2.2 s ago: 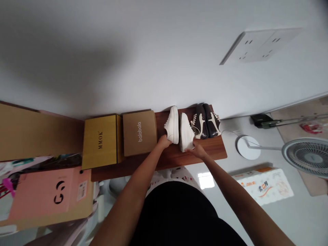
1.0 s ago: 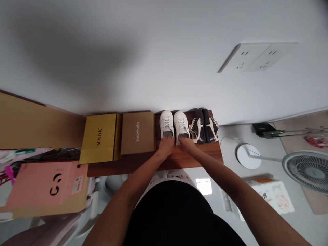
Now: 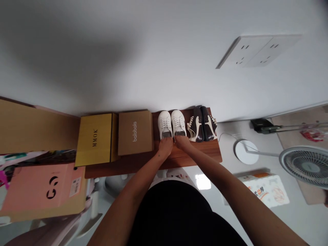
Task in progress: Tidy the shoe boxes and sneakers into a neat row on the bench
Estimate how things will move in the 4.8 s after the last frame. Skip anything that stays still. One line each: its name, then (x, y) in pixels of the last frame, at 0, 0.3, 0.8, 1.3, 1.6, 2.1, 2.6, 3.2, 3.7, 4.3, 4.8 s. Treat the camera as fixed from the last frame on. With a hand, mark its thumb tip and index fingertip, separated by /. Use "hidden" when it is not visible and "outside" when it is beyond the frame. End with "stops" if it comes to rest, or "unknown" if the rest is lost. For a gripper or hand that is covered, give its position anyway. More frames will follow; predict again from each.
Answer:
yellow MMOK shoe box: (96, 139) (96, 139) (96, 139) (96, 139) (96, 139) (96, 139) (96, 139) (96, 139) (96, 139) (96, 139) (86, 145)
left hand: (170, 142)/(171, 142) (170, 143)/(170, 141) (196, 143)/(193, 134) (200, 141)/(196, 137) (203, 139)/(201, 135) (200, 137)/(200, 137) (199, 136)/(198, 138) (200, 136)/(199, 137) (177, 158)/(179, 151) (91, 160)/(97, 159) (97, 171)/(98, 168)
right hand: (175, 142)/(176, 141) (176, 142)/(177, 140) (210, 136)/(214, 133) (206, 135)/(208, 134) (206, 136)/(210, 136) (205, 136)/(206, 136) (206, 136)/(206, 137) (207, 136)/(205, 136) (195, 150)/(197, 146) (147, 150)/(145, 153) (128, 163)/(138, 159)

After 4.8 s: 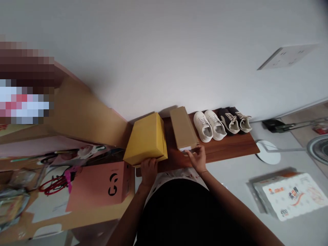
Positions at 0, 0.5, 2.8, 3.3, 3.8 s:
left hand: (155, 163)/(154, 160) (160, 166)/(161, 158) unknown
right hand: (186, 150)/(193, 147) (179, 151)/(176, 149) (253, 120)/(249, 126) (255, 126)/(252, 128) (203, 138)/(202, 138)

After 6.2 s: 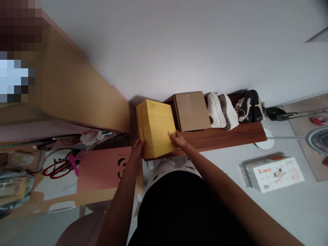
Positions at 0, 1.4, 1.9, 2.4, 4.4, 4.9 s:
yellow MMOK shoe box: (156, 128) (165, 127) (156, 124) (156, 121) (158, 119) (158, 119)
left hand: (145, 139)/(145, 137) (153, 133)/(157, 137) (144, 132)/(144, 131) (146, 127)/(143, 126) (183, 118)/(181, 120) (192, 129)/(183, 123)
right hand: (168, 133)/(169, 130) (175, 140)/(176, 129) unknown

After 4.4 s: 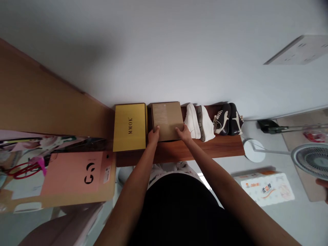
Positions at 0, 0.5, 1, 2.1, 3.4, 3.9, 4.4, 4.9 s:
brown balabala shoe box: (168, 121) (163, 126) (164, 128) (173, 128) (166, 124) stops
left hand: (158, 127)/(158, 129) (156, 141)/(151, 133) (160, 140)/(155, 134) (161, 135)/(163, 138) (154, 131)/(152, 130) (154, 132)/(153, 131) (154, 131)/(149, 126) (191, 136)/(185, 129)
right hand: (176, 129)/(180, 125) (179, 133)/(176, 134) (175, 136)/(166, 138) (189, 139)/(188, 131) (181, 130)/(177, 131) (179, 130)/(176, 131) (179, 133)/(179, 130) (211, 136)/(211, 134)

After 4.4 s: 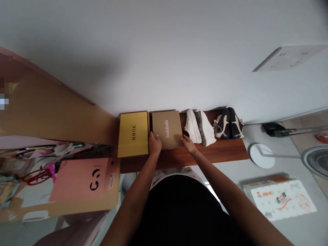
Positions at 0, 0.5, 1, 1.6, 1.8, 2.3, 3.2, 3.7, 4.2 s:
white sneaker: (207, 128) (207, 129) (206, 128) (207, 126) (206, 125) (204, 122) (202, 123) stops
left hand: (157, 136)/(152, 132) (192, 141)/(186, 133) (196, 143)/(191, 138) (197, 141)/(194, 137) (197, 142)/(197, 138) (198, 139)/(198, 138) (195, 139)/(195, 138) (208, 138)/(207, 131) (222, 138)/(217, 131)
right hand: (181, 138)/(181, 135) (212, 140)/(213, 138) (207, 144)/(208, 142) (209, 143)/(210, 140) (208, 144)/(209, 141) (205, 141)/(203, 138) (203, 138)/(201, 137) (215, 137)/(213, 135) (232, 136)/(235, 136)

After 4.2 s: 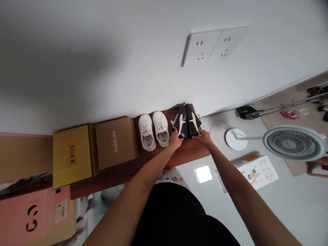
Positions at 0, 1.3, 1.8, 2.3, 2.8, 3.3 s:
left hand: (183, 140)/(179, 133) (184, 139)/(185, 137) (185, 136)/(185, 136) (185, 137)/(185, 135) (151, 155)/(152, 153) (67, 178)/(70, 177)
right hand: (193, 135)/(197, 135) (192, 136)/(193, 133) (190, 135)/(191, 132) (192, 134)/(191, 132) (176, 144)/(177, 139) (125, 157)/(128, 159)

